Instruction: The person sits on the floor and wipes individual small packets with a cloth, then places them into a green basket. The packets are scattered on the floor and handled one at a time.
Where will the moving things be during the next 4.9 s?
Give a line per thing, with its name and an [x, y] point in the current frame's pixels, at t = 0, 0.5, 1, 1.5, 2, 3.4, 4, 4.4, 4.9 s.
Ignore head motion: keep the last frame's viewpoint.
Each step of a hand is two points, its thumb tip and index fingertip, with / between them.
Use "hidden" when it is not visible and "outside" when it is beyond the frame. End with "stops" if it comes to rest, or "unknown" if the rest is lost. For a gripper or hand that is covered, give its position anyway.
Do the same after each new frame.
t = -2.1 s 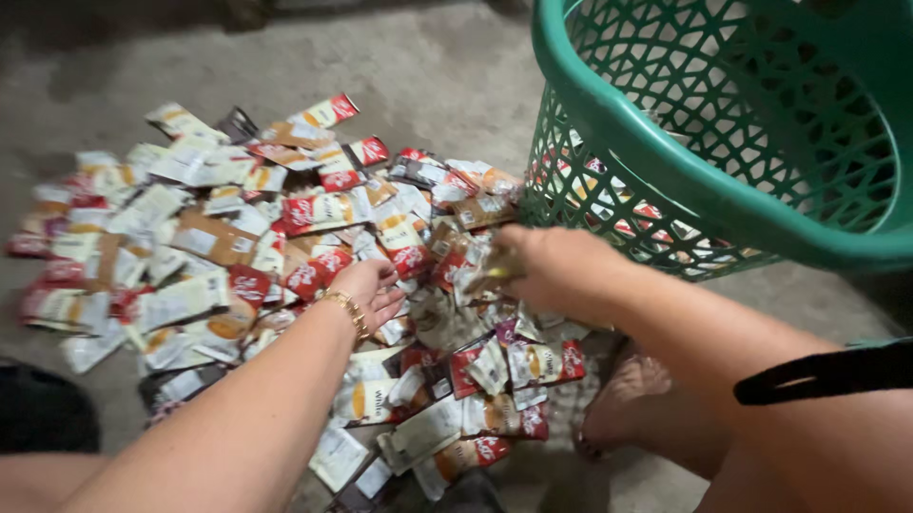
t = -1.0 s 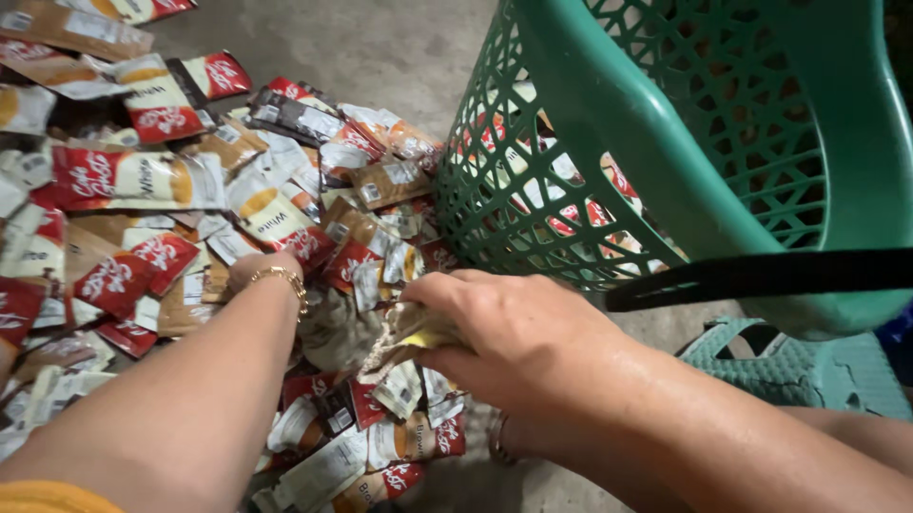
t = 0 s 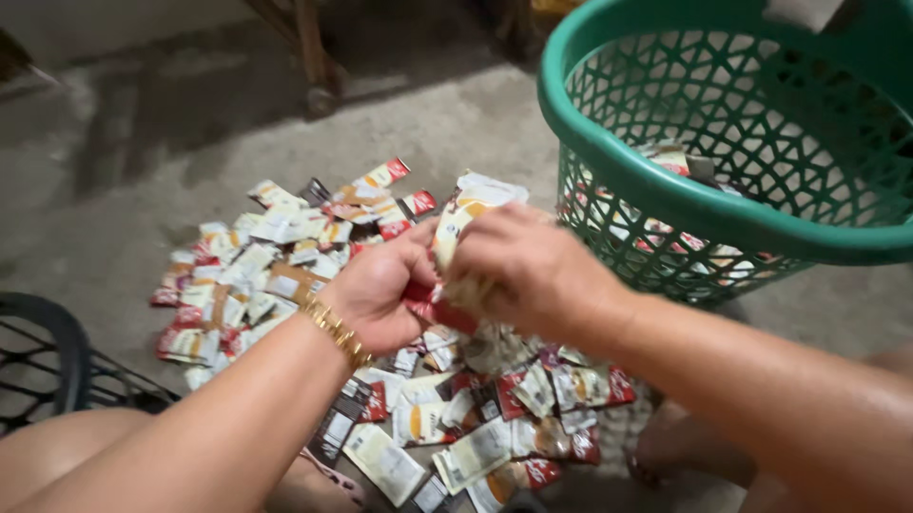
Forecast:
beige and yellow cloth: [474, 285] [483, 255] [506, 240] [527, 255] [559, 243] [483, 242] [463, 247] [466, 260] [535, 278]
Cafe Gusto White coffee packet: [459, 235] [440, 282] [464, 281] [462, 232] [461, 201] [444, 261] [436, 268] [413, 257] [472, 254]
left hand: [437, 277]/[471, 218] [421, 306]/[455, 233] [449, 299]/[483, 233] [450, 274]/[472, 201] [414, 241]/[381, 179] [414, 226]/[467, 222] [413, 231]/[462, 227] [368, 214]/[466, 236] [445, 228]/[460, 246]
right hand: [476, 288]/[467, 272] [491, 265]/[472, 242] [513, 237]/[492, 224] [521, 205]/[504, 205] [526, 184]/[518, 202] [509, 259]/[471, 224] [483, 270]/[461, 223] [466, 307]/[450, 249] [495, 240]/[489, 257]

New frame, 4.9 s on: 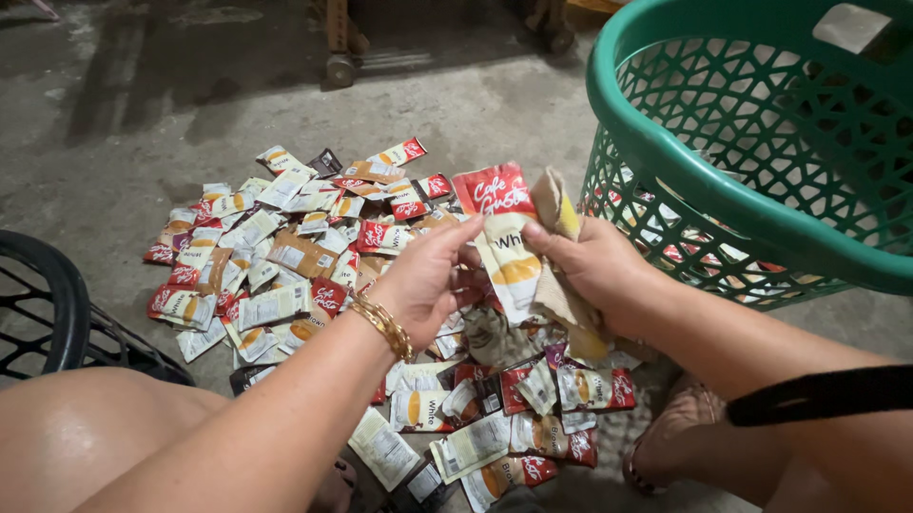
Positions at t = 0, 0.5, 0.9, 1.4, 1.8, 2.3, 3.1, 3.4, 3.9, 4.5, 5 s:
beige and yellow cloth: [565, 271] [550, 244] [467, 315] [510, 249] [601, 307] [602, 281] [555, 257] [523, 268] [506, 285] [510, 272] [487, 206]
Cafe Gusto White coffee packet: [505, 242] [432, 239] [459, 243] [464, 260] [503, 300] [521, 191] hidden hidden hidden hidden hidden
Cafe Gusto Brown coffee packet: hidden hidden hidden hidden hidden hidden hidden hidden hidden [465, 358] [448, 208]
left hand: [477, 214]/[489, 234] [407, 200]/[455, 208] [448, 212]/[502, 240] [449, 211]/[502, 220] [526, 272]/[534, 284] [489, 211]/[486, 190] [488, 247]/[489, 241] [423, 302]/[425, 306] [447, 364]/[441, 359] [457, 344]/[449, 344] [407, 175]/[444, 175]
right hand: [528, 230]/[517, 247] [547, 233]/[537, 216] [483, 350]/[447, 287] [519, 273]/[501, 235] [549, 251]/[536, 264] [586, 220]/[576, 245] [555, 284]/[572, 256] [544, 285]/[531, 246] [515, 295]/[508, 279] [517, 276]/[517, 262] [514, 218]/[500, 196]

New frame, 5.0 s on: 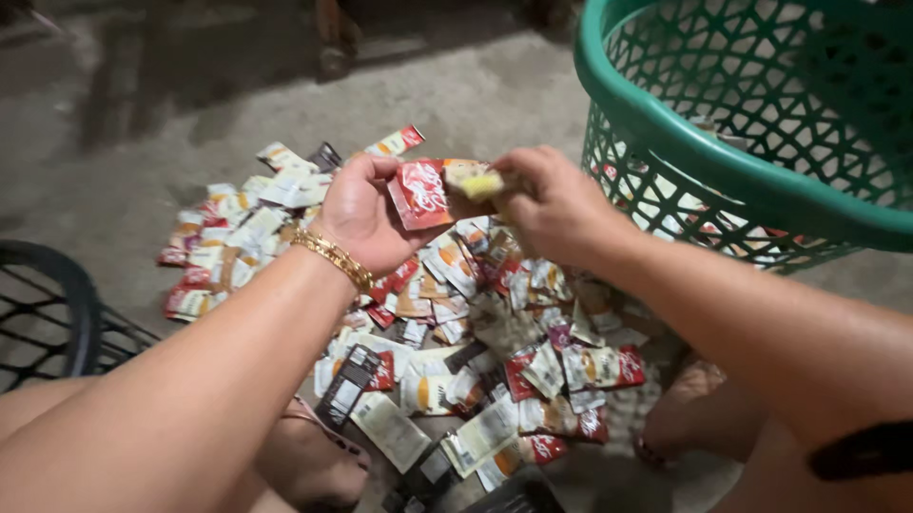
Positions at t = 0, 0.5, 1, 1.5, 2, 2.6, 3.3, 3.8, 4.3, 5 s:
beige and yellow cloth: [482, 188] [493, 188] [489, 183] [461, 203] [557, 227] [576, 223] [453, 240] [457, 224] [474, 202] [462, 227]
Cafe Gusto Brown coffee packet: [442, 192] [465, 215] [469, 213] [446, 217] [528, 204] [506, 204] [492, 192] [487, 191] [467, 233] [471, 200]
left hand: [399, 160]/[437, 159] [426, 191]/[463, 177] [427, 180]/[467, 176] [425, 174]/[464, 169] [505, 268]/[552, 214] [446, 170]/[507, 184] [430, 182]/[478, 180] [439, 183]/[480, 181] [437, 188]/[484, 178] [429, 183]/[480, 173]
right hand: [510, 200]/[496, 177] [509, 208]/[494, 184] [501, 203]/[492, 173] [479, 243]/[466, 213] [548, 169]/[518, 199] [545, 156]/[540, 170] [479, 272]/[455, 243] [482, 261]/[471, 226] [500, 228]/[482, 200] [484, 258]/[471, 232]

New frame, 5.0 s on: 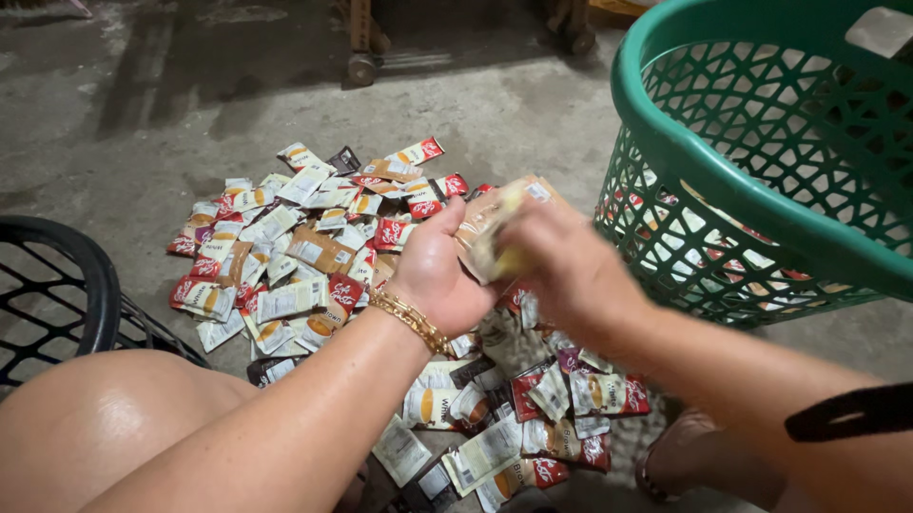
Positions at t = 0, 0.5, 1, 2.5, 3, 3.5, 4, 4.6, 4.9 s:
beige and yellow cloth: [499, 245] [497, 243] [493, 247] [587, 269] [598, 249] [590, 219] [498, 230] [551, 207] [489, 245]
Cafe Gusto Brown coffee packet: [502, 218] [505, 219] [539, 210] [565, 242] [524, 213] [526, 228] [507, 217] [510, 223] [518, 209]
left hand: [463, 197]/[514, 192] [463, 194]/[516, 187] [478, 192]/[525, 189] [531, 306]/[575, 273] [504, 245]/[466, 158] [498, 214]/[505, 212] [460, 196]/[510, 197] [458, 191]/[504, 187] [460, 186]/[507, 186]
right hand: [517, 277]/[509, 251] [519, 277]/[511, 250] [522, 276]/[502, 254] [563, 219]/[539, 242] [571, 191]/[561, 208] [557, 215]/[569, 202] [523, 268]/[507, 252] [553, 212]/[549, 196] [515, 286]/[493, 261]

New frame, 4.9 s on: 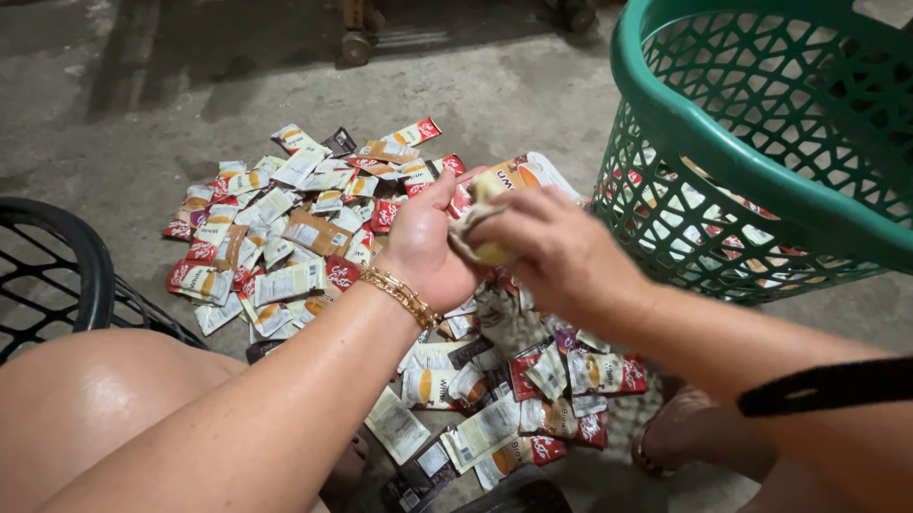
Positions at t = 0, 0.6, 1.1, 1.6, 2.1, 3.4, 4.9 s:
beige and yellow cloth: [481, 225] [519, 199] [525, 195] [545, 189] [612, 259] [612, 274] [512, 265]
Cafe Gusto Brown coffee packet: [511, 188] [484, 210] [490, 214] [499, 213] [506, 215] hidden hidden
left hand: [451, 166]/[498, 164] [446, 169]/[497, 164] [453, 173]/[493, 166] [456, 169]/[506, 171] [454, 165]/[483, 187] [716, 128]/[709, 100] [404, 287]/[408, 290]
right hand: [508, 267]/[484, 241] [529, 232]/[513, 203] [534, 214]/[519, 175] [542, 189]/[537, 154] [577, 197]/[567, 211] [607, 196]/[595, 209] [506, 274]/[524, 269]

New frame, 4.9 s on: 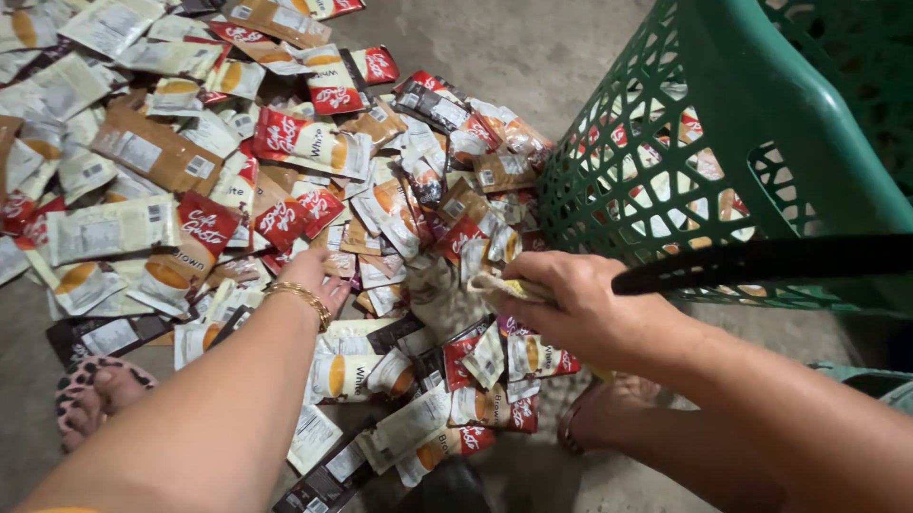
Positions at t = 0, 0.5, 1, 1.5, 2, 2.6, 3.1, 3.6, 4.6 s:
beige and yellow cloth: [506, 289] [511, 294] [516, 291] [512, 289] [519, 291] [626, 269] [698, 233] [606, 256] [560, 279]
Cafe Gusto Brown coffee packet: [334, 259] [334, 259] [334, 259] [354, 246] [345, 276] hidden hidden hidden hidden
left hand: [324, 251]/[329, 253] [315, 238]/[324, 241] [335, 254]/[342, 256] [342, 258]/[346, 254] [316, 248]/[317, 255] [453, 148]/[523, 132] [480, 181]/[590, 179] [470, 167]/[581, 166] [478, 173]/[575, 168]
right hand: [501, 308]/[519, 292] [504, 316]/[516, 296] [511, 313]/[524, 295] [504, 311]/[509, 287] [511, 317]/[523, 293] [642, 181]/[601, 196] [673, 209]/[671, 163] [624, 305]/[625, 293] [589, 322]/[588, 312]

